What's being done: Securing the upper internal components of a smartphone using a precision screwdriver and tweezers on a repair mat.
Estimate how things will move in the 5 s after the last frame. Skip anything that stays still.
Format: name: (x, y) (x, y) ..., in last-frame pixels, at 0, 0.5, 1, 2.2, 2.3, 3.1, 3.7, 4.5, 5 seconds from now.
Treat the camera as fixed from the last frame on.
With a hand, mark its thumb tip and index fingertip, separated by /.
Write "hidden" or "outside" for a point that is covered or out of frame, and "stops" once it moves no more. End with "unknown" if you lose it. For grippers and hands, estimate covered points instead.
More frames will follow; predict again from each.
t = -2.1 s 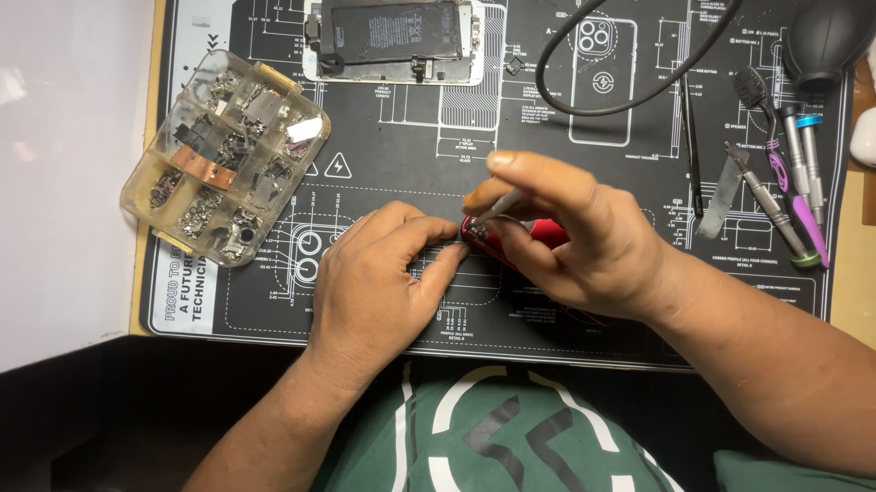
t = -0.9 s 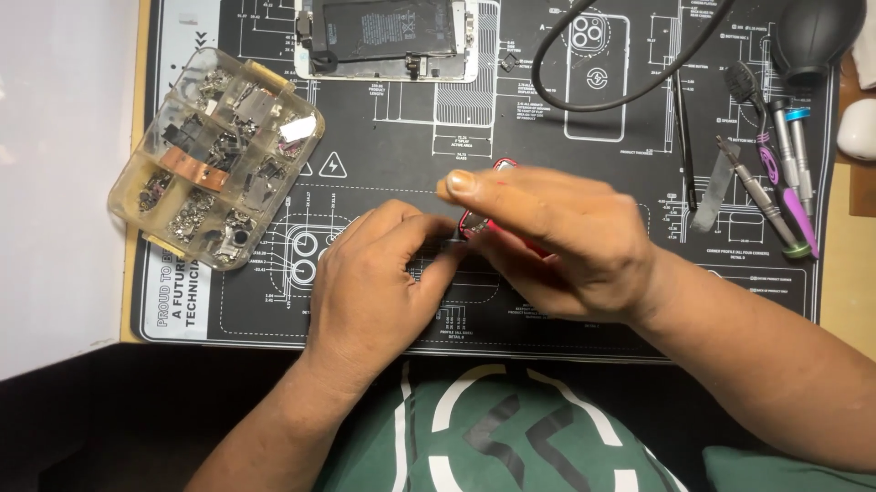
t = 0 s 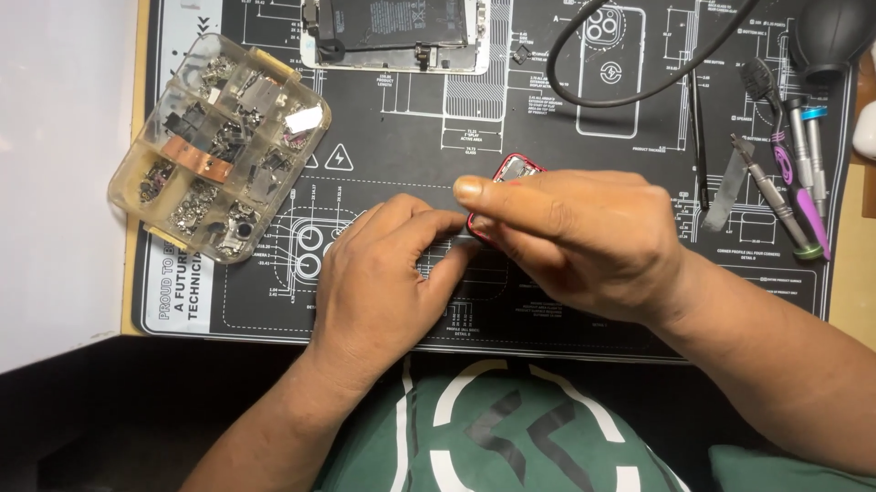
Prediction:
silver screwdriver with red cap: (557, 194) (666, 163) (717, 168) (572, 133) (565, 132) (580, 153) (554, 185) stops
left hand: (466, 242)/(461, 224) (475, 250)/(465, 216) (492, 253)/(495, 218) (485, 258)/(472, 191) (485, 258)/(472, 192) (461, 234)/(451, 204) (462, 237)/(460, 233) stops
right hand: (482, 217)/(472, 192) (595, 192)/(727, 98) (689, 176)/(671, 155) (539, 144)/(517, 127) (535, 143)/(515, 128) (557, 174)/(528, 168) (535, 205)/(498, 202) stops

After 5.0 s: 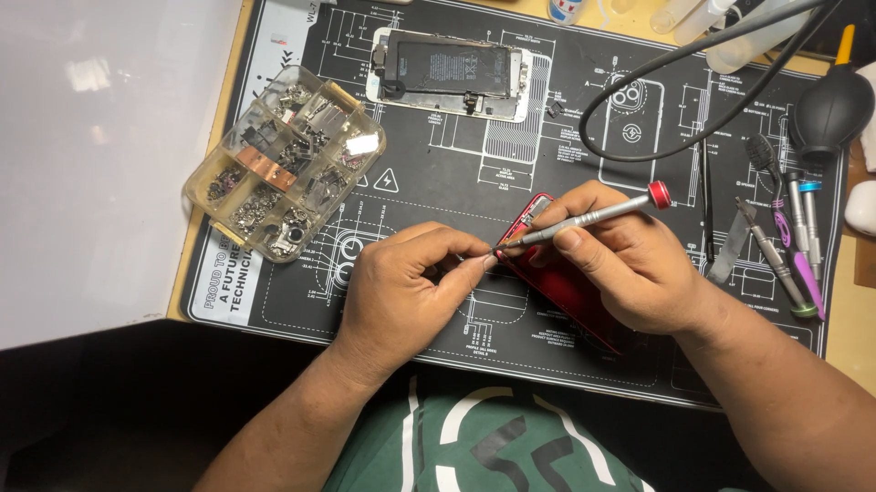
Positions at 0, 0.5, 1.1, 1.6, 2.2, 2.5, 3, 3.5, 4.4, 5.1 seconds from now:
silver screwdriver with red cap: (586, 220) (585, 220) (589, 221) (594, 233) (591, 237) (594, 235) (597, 233) (586, 232) (548, 243) (545, 243)
left hand: (489, 256)/(487, 255) (489, 256)/(486, 257) (491, 260)/(480, 255) (501, 267)/(493, 258) (488, 266)/(489, 264) (490, 266)/(490, 266) (493, 266)/(489, 264) (496, 274)/(492, 248) (471, 255)/(490, 221) (545, 236)/(561, 218)
right hand: (566, 238)/(535, 231) (566, 236)/(535, 230) (567, 237)/(539, 232) (570, 250)/(547, 234) (572, 255)/(547, 244) (573, 254)/(551, 245) (578, 251)/(554, 241) (557, 244)/(539, 234) (521, 255)/(522, 238) (576, 248)/(559, 215)

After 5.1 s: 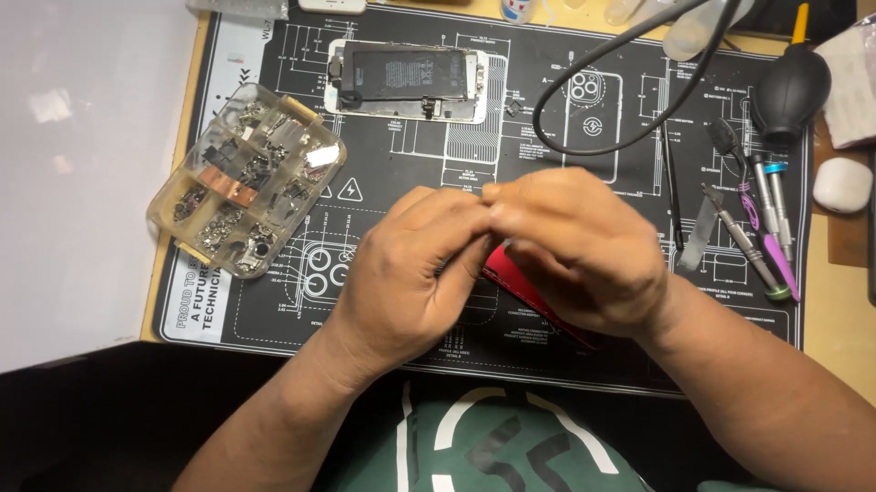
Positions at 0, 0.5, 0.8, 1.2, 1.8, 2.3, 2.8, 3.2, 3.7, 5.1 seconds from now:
silver screwdriver with red cap: (478, 246) (488, 245) (467, 245) (463, 237) (730, 156) (649, 183) (666, 193) (670, 183) (686, 160) (780, 158)
left hand: (488, 238)/(505, 219) (421, 241)/(448, 216) (431, 244)/(456, 223) (438, 245)/(456, 227) (470, 268)/(480, 254) (478, 269)/(482, 250) (472, 270)/(466, 188) (466, 264)/(467, 189) (450, 246)/(455, 199) (459, 106)/(470, 128)
right hand: (521, 248)/(498, 216) (484, 250)/(489, 218) (470, 258)/(470, 220) (480, 242)/(473, 202) (672, 163)/(695, 107) (598, 202)/(595, 188) (590, 206)/(575, 192) (596, 189)/(576, 177) (594, 172)/(585, 175) (702, 195)/(736, 219)

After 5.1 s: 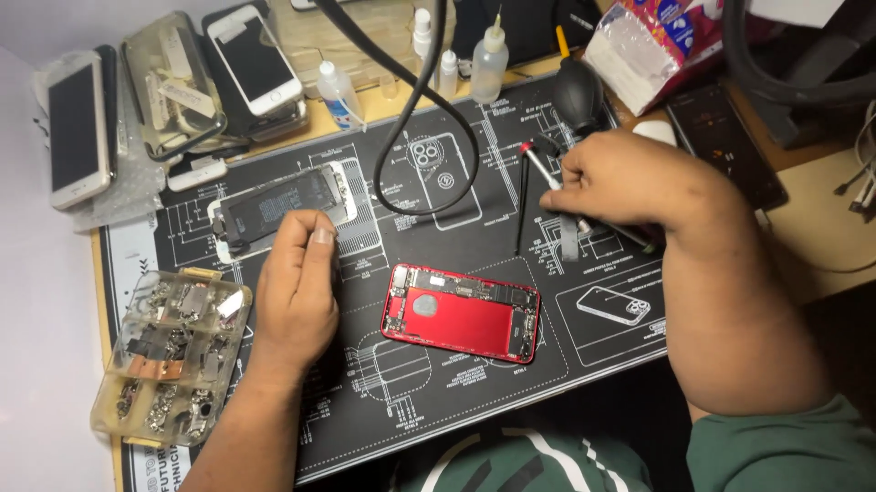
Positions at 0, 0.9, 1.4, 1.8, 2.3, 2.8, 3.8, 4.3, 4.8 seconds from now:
silver screwdriver with red cap: (550, 178) (533, 175) stops
silver screwdriver with green cap: hidden (561, 189) (425, 241) (422, 251) (426, 248) (501, 241) (425, 243) stops
left hand: (314, 227)/(335, 237) (356, 235)/(363, 251) (373, 236)/(383, 244) (371, 236)/(384, 241) (372, 239)/(385, 244) (337, 233)/(335, 246) (379, 254)/(377, 239) (379, 251)/(377, 247) (381, 256)/(379, 252)
right hand: (552, 202)/(589, 208) (565, 174)/(564, 157) (453, 244)/(436, 228) (446, 256)/(427, 237) (449, 252)/(432, 236) (501, 250)/(504, 239) (442, 238)/(427, 233) (445, 241)/(431, 236) (446, 244)/(431, 245)

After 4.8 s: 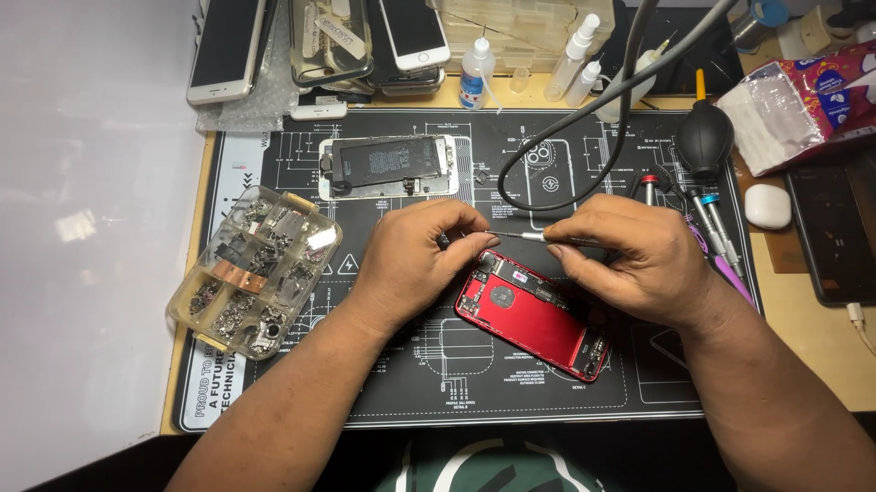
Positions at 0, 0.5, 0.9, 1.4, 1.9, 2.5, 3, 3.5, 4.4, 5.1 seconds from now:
silver screwdriver with green cap: (554, 239) (550, 239) (554, 273) (535, 301) (524, 302) (516, 303) (588, 246) (591, 248) (609, 248) (592, 254)
left hand: (487, 236)/(486, 230) (486, 238)/(483, 224) (473, 270)/(461, 255) (480, 292)/(466, 266) (480, 292)/(466, 266) (479, 291)/(467, 266) (486, 293)/(491, 276) (499, 281)/(492, 275) (495, 273)/(492, 272) (489, 279)/(492, 279)
right hand: (558, 242)/(543, 238) (556, 243)/(542, 238) (572, 289)/(567, 273) (526, 315)/(524, 303) (513, 313)/(513, 305) (507, 314)/(499, 303) (585, 253)/(579, 238) (591, 254)/(589, 237) (612, 253)/(609, 234) (592, 262)/(585, 249)

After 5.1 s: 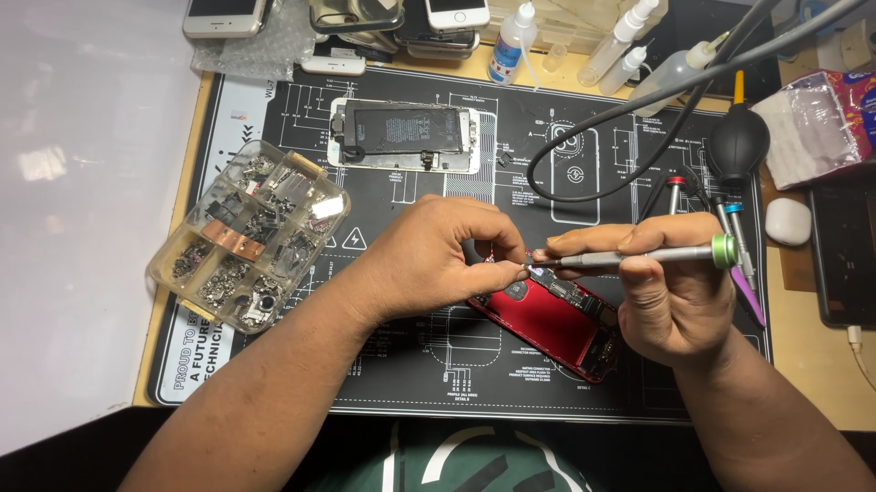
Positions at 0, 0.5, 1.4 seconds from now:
silver screwdriver with green cap: (641, 257) (638, 256) (540, 284)
left hand: (512, 271)/(515, 271) (516, 271)/(517, 270) (478, 269)/(467, 266)
right hand: (642, 265)/(631, 250) (634, 263)/(620, 249) (535, 295)/(515, 271)

